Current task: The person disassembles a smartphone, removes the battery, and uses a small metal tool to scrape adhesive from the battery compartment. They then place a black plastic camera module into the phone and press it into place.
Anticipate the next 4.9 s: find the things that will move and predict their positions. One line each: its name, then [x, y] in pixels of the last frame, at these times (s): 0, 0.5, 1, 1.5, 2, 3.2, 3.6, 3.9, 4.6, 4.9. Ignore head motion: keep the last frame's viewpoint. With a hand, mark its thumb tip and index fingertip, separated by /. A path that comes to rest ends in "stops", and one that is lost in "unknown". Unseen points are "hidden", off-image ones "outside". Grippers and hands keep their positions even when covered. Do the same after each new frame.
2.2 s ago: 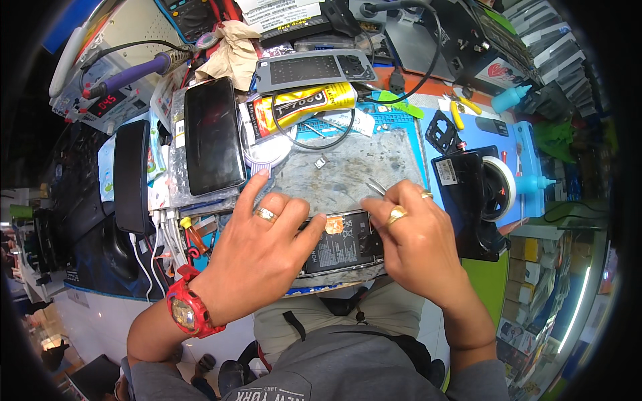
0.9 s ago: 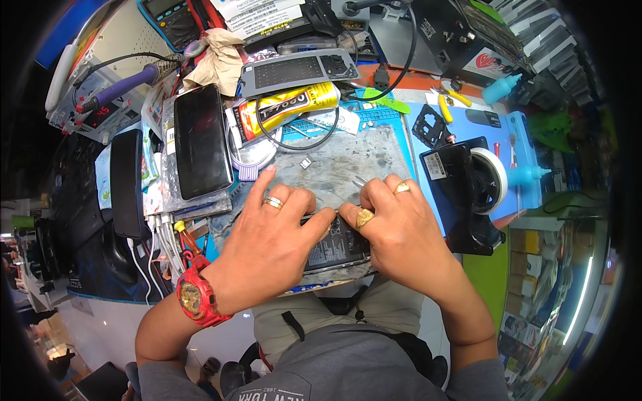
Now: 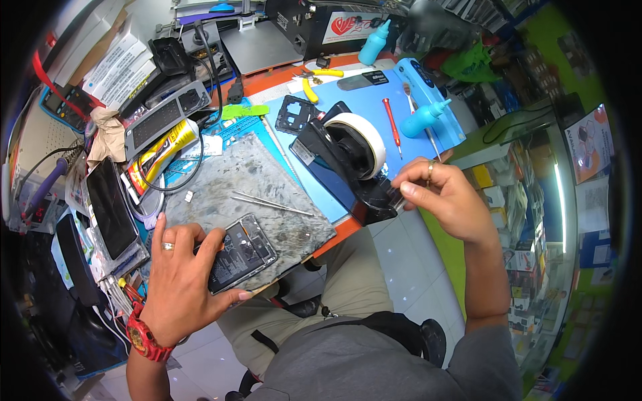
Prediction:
strip of clear tape: hidden [398, 201] [399, 204] [401, 201] [361, 277] [232, 228] [231, 228] [236, 229] hidden hidden
right hand: [401, 187]/[395, 189] [410, 198]/[404, 200] [413, 204]/[405, 207] [405, 208]/[402, 210] [364, 278]/[359, 267] [256, 222]/[211, 191] [245, 222]/[209, 193] [258, 233]/[239, 219] [264, 243]/[238, 225] [258, 240]/[238, 227]

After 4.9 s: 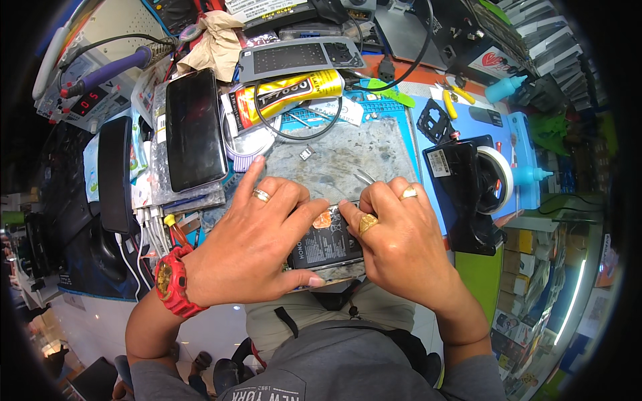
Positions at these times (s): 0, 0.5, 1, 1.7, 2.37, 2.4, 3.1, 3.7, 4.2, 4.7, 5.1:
left hand: [319, 288]/[323, 206] [317, 285]/[317, 211] [318, 284]/[317, 211] [318, 283]/[319, 211] [319, 283]/[318, 210] [319, 282]/[318, 209] [312, 278]/[296, 230] [315, 276]/[299, 229] [321, 274]/[314, 212] stops
right hand: [359, 227]/[344, 207] [364, 230]/[348, 208] [362, 223]/[352, 212] [358, 227]/[343, 214] [384, 220]/[360, 203] [381, 221]/[357, 205] [368, 224]/[343, 208] [385, 222]/[354, 205] [396, 238]/[377, 212] [367, 229]/[346, 203] [377, 233]/[359, 202]

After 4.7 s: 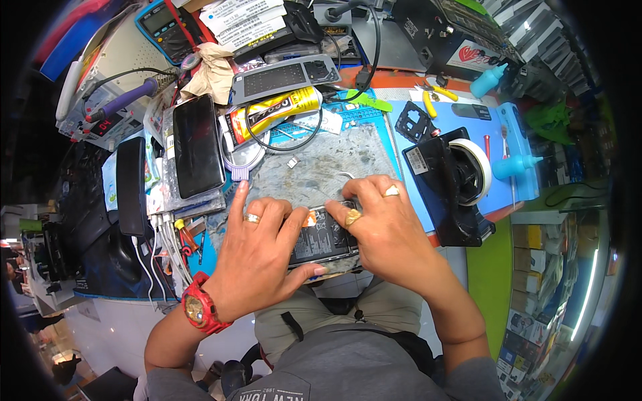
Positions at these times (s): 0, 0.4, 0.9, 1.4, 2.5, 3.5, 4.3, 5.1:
opened smartphone with exposed battery: [308, 236] [310, 236] [308, 232] [300, 225] [301, 228] [301, 233] [298, 233] [293, 234]
left hand: [317, 271]/[305, 213] [317, 270]/[307, 215] [313, 260]/[307, 220] [320, 260]/[311, 231] [328, 263]/[316, 237] [323, 209]/[307, 203] [323, 206]/[298, 190] [322, 215]/[297, 190]
right hand: [356, 228]/[334, 205] [364, 231]/[346, 203] [368, 232]/[348, 205] [366, 264]/[357, 237] [352, 223]/[350, 215] [352, 246]/[357, 239] [351, 245]/[356, 240] [344, 256]/[333, 243]

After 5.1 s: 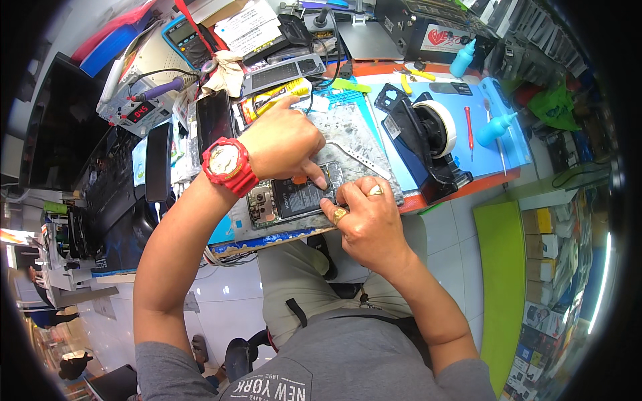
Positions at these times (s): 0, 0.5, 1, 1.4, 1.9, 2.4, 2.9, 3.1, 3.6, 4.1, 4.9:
opened smartphone with exposed battery: [292, 196] [298, 205] [296, 203] [305, 204] [327, 186] [330, 184] [329, 174] [296, 190] [298, 195] stops
left hand: [317, 182]/[295, 161] [314, 192]/[318, 181] [313, 182]/[310, 174] [316, 189]/[311, 185] [321, 186]/[311, 186] [320, 180]/[306, 185] [313, 185]/[309, 181] [306, 215]/[306, 190] [329, 238]/[311, 198] [333, 237]/[317, 204] [331, 292]/[321, 271]
right hand: [337, 216]/[326, 204] [343, 216]/[328, 203] [347, 214]/[329, 204] [347, 214]/[328, 204] [345, 214]/[331, 204] [346, 213]/[335, 204] [339, 211]/[333, 185] [339, 215]/[334, 186] [335, 219]/[328, 185] [333, 221]/[330, 186] [333, 228]/[313, 192]

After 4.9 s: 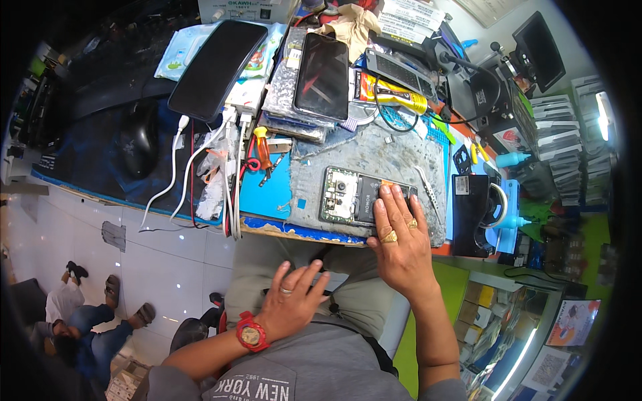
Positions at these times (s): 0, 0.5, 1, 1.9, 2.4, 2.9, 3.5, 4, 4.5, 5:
strip of clear tape: hidden hidden hidden hidden hidden [480, 252] [471, 258] [414, 236] [398, 204] [395, 202]
left hand: [321, 297]/[324, 275] [299, 293]/[297, 272] [328, 298]/[333, 276] [361, 239]/[371, 216] [356, 233]/[366, 216] [352, 233]/[365, 215] [356, 233]/[367, 214] [364, 237]/[371, 217] [365, 238]/[374, 217] unknown
right hand: [368, 241]/[375, 201] [370, 239]/[382, 205] [382, 242]/[394, 212] [483, 267]/[490, 258] [487, 242]/[479, 240] [488, 253]/[482, 256] [471, 257]/[466, 251] [420, 246]/[421, 244] [417, 223]/[407, 178] [411, 221]/[403, 177]

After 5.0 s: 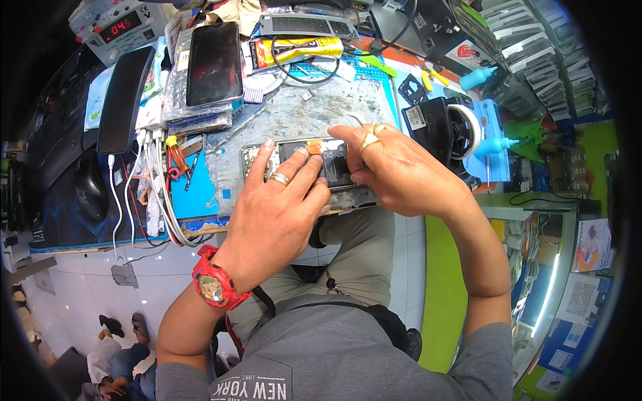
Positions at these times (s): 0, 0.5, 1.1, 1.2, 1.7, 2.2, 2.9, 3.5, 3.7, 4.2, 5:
right hand: [365, 175]/[335, 130] [360, 174]/[335, 135] [356, 175]/[333, 137] [352, 175]/[331, 135] [350, 177]/[355, 122] [371, 165]/[374, 139] [333, 208]/[351, 165] [323, 210]/[345, 164] [343, 223]/[356, 196] [365, 244]/[377, 235] [438, 178]/[463, 172]

